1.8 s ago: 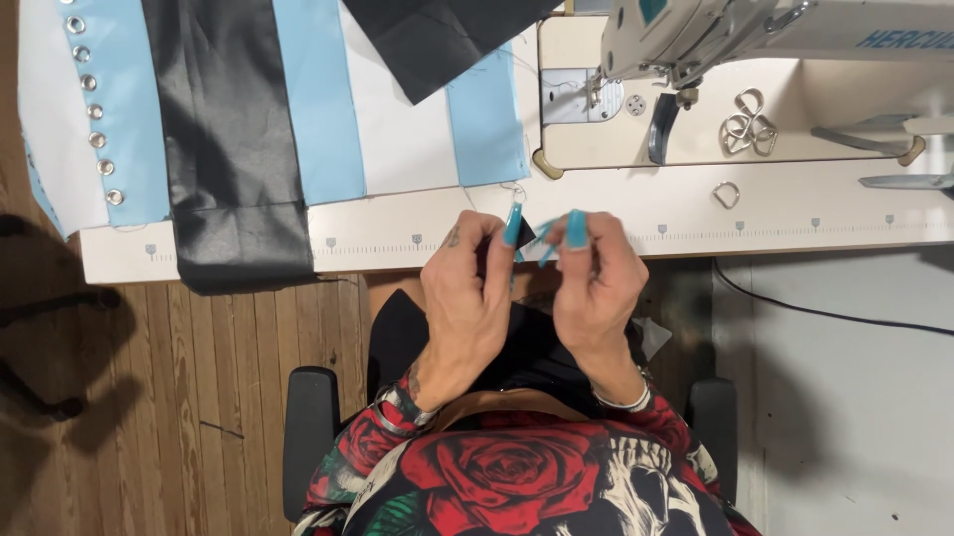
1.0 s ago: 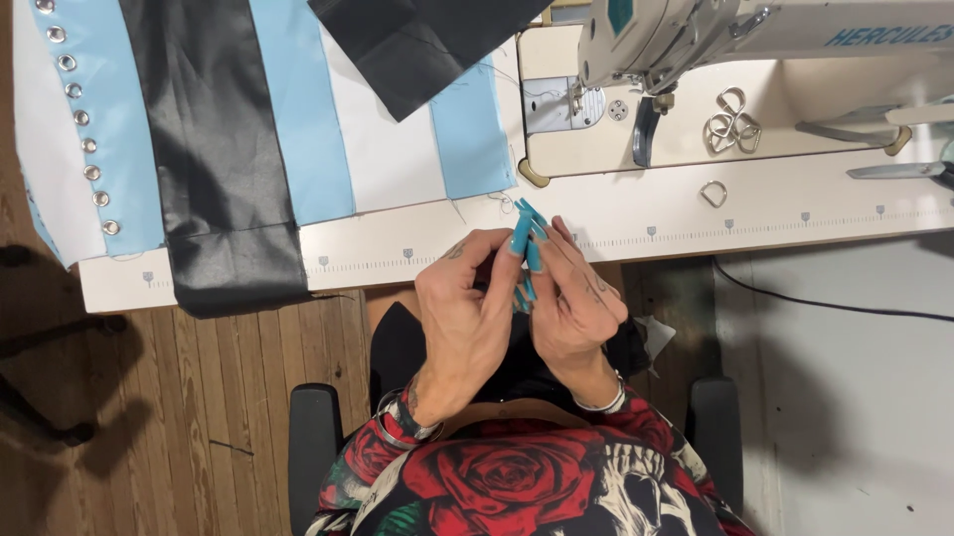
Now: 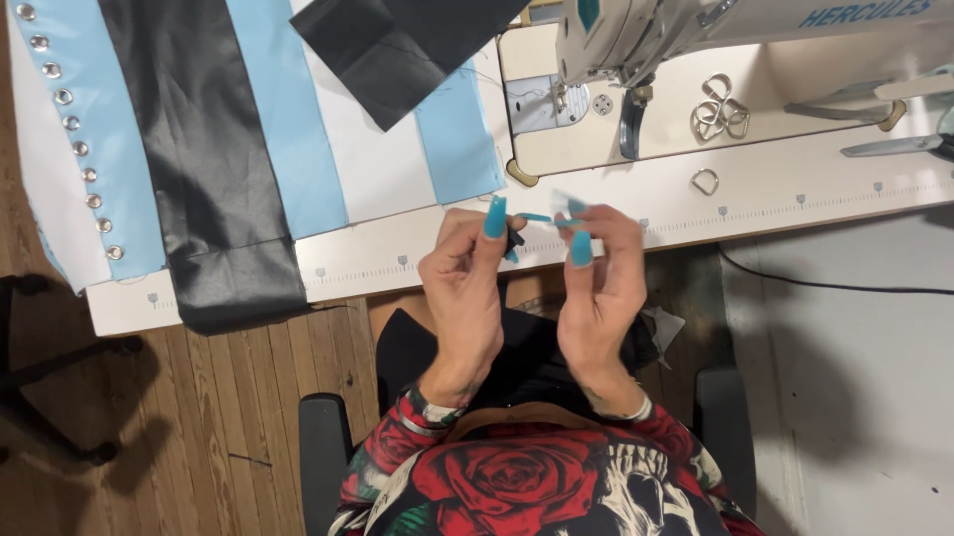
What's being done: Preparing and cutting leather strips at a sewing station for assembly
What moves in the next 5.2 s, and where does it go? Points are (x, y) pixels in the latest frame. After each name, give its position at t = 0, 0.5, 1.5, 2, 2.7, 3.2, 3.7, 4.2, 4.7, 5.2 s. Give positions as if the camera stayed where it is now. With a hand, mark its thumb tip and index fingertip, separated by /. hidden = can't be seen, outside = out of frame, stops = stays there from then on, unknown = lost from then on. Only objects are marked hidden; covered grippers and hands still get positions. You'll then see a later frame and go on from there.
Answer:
small folded black leather strip: (513, 240) (521, 243) (528, 232) (534, 246) (544, 252) (543, 250) (556, 246) (559, 246) (533, 152) (535, 148)
left hand: (505, 220)/(521, 229) (514, 226)/(530, 235) (518, 216)/(531, 225) (524, 220)/(534, 227) (543, 220)/(552, 234) (541, 223)/(549, 234) (553, 222)/(558, 226) (553, 223)/(560, 222) (537, 141)/(538, 151) (550, 139)/(546, 134)
right hand: (580, 246)/(557, 226) (530, 234)/(529, 240) (544, 224)/(534, 248) (555, 230)/(543, 250) (564, 234)/(559, 260) (562, 236)/(556, 263) (578, 229)/(567, 258) (581, 232)/(566, 253) (592, 183)/(584, 181) (586, 191)/(579, 166)

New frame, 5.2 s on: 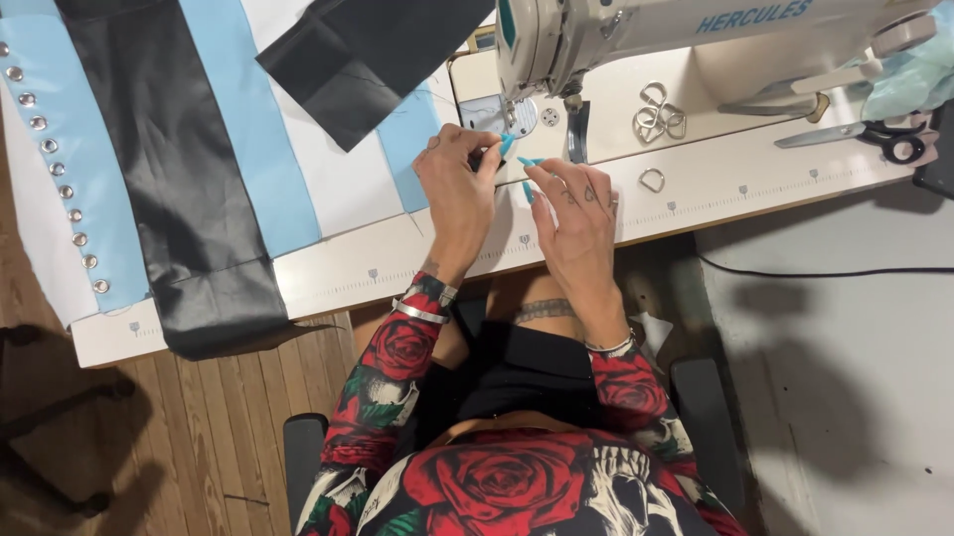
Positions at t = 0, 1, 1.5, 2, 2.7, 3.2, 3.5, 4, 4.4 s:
small folded black leather strip: (489, 158) hidden hidden (510, 159) (504, 157) (500, 155) (489, 162) (497, 161) (496, 157)
left hand: (502, 149)/(498, 144) (514, 146)/(507, 125) (527, 149)/(532, 119) (495, 188)/(496, 137) (511, 200)/(504, 156) (491, 215)/(505, 170) (495, 223)/(505, 182) stops
right hand: (536, 192)/(526, 168) (529, 190)/(538, 153) (541, 199)/(534, 154) (537, 198)/(531, 152) (520, 193)/(521, 155) (517, 170)/(510, 164) (530, 164)/(501, 171) (539, 150)/(512, 146) (540, 186)/(523, 171)

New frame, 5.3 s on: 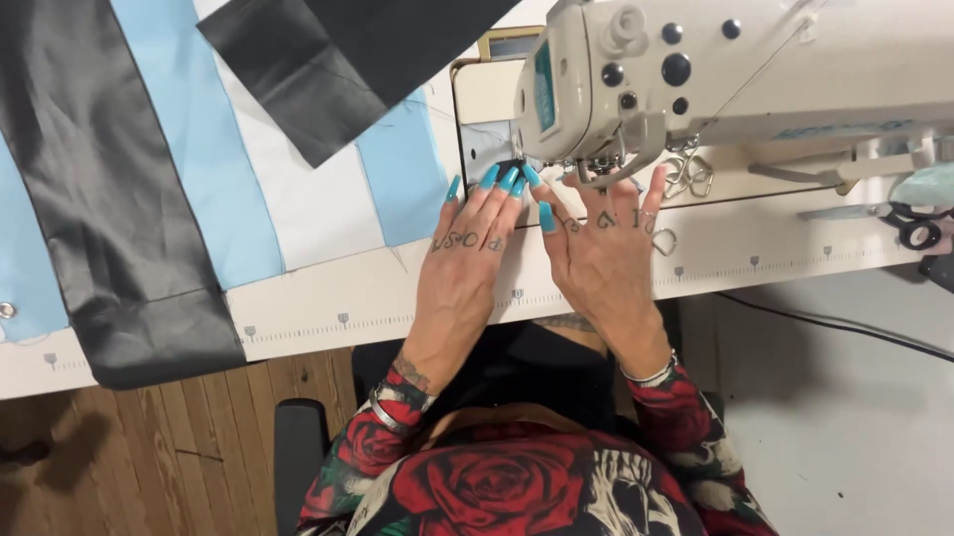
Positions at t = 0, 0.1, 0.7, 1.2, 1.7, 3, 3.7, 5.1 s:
small folded black leather strip: (510, 173) (511, 167) (510, 159) (512, 170) (515, 179) (515, 215) (513, 185) (510, 192)
left hand: (494, 235)/(517, 193) (493, 232)/(518, 190) (490, 221)/(517, 179) (487, 225)/(518, 185) (487, 226)/(519, 192) (488, 242)/(506, 195) (480, 228)/(515, 190) (492, 228)/(498, 180)
right hand: (544, 212)/(536, 182) (544, 209)/(536, 179) (544, 206)/(536, 171) (543, 210)/(538, 180) (571, 228)/(567, 204) (799, 253)/(828, 254) (802, 247)/(831, 249) (820, 252)/(843, 230)

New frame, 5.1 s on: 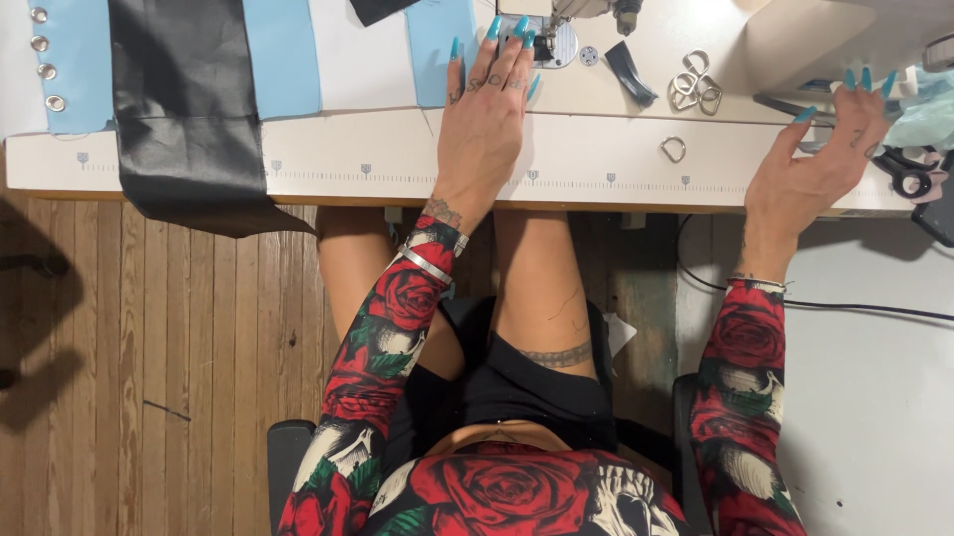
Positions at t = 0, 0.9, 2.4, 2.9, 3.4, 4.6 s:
small folded black leather strip: (538, 48) (541, 42) (539, 40) (539, 37) (538, 31) (542, 10)
left hand: (515, 94)/(527, 49) (522, 84)/(533, 42) (521, 87)/(533, 42) (518, 85)/(532, 41) (519, 83)/(533, 40) (517, 27)/outside
right hand: (814, 127)/(835, 91) (814, 133)/(833, 95) (812, 145)/(834, 98) (809, 148)/(832, 99) (804, 149)/(813, 104) (815, 132)/(861, 77)

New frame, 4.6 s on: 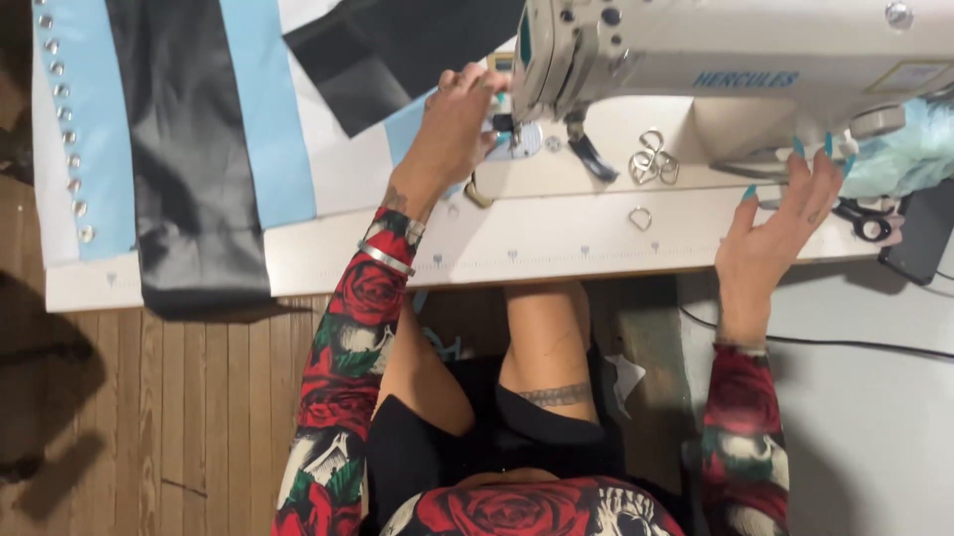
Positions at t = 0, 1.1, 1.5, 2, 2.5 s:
small folded black leather strip: (502, 122) (508, 144) (524, 174) (526, 264) (516, 318)
left hand: (482, 136)/(505, 95) (497, 138)/(495, 146) (504, 181)/(506, 182) (513, 277)/(513, 281) (511, 298)/(528, 304)
right hand: (761, 204)/(790, 159) (746, 204)/(782, 177) (604, 219)/(618, 194) (520, 235)/(520, 248) (530, 322)/(531, 308)

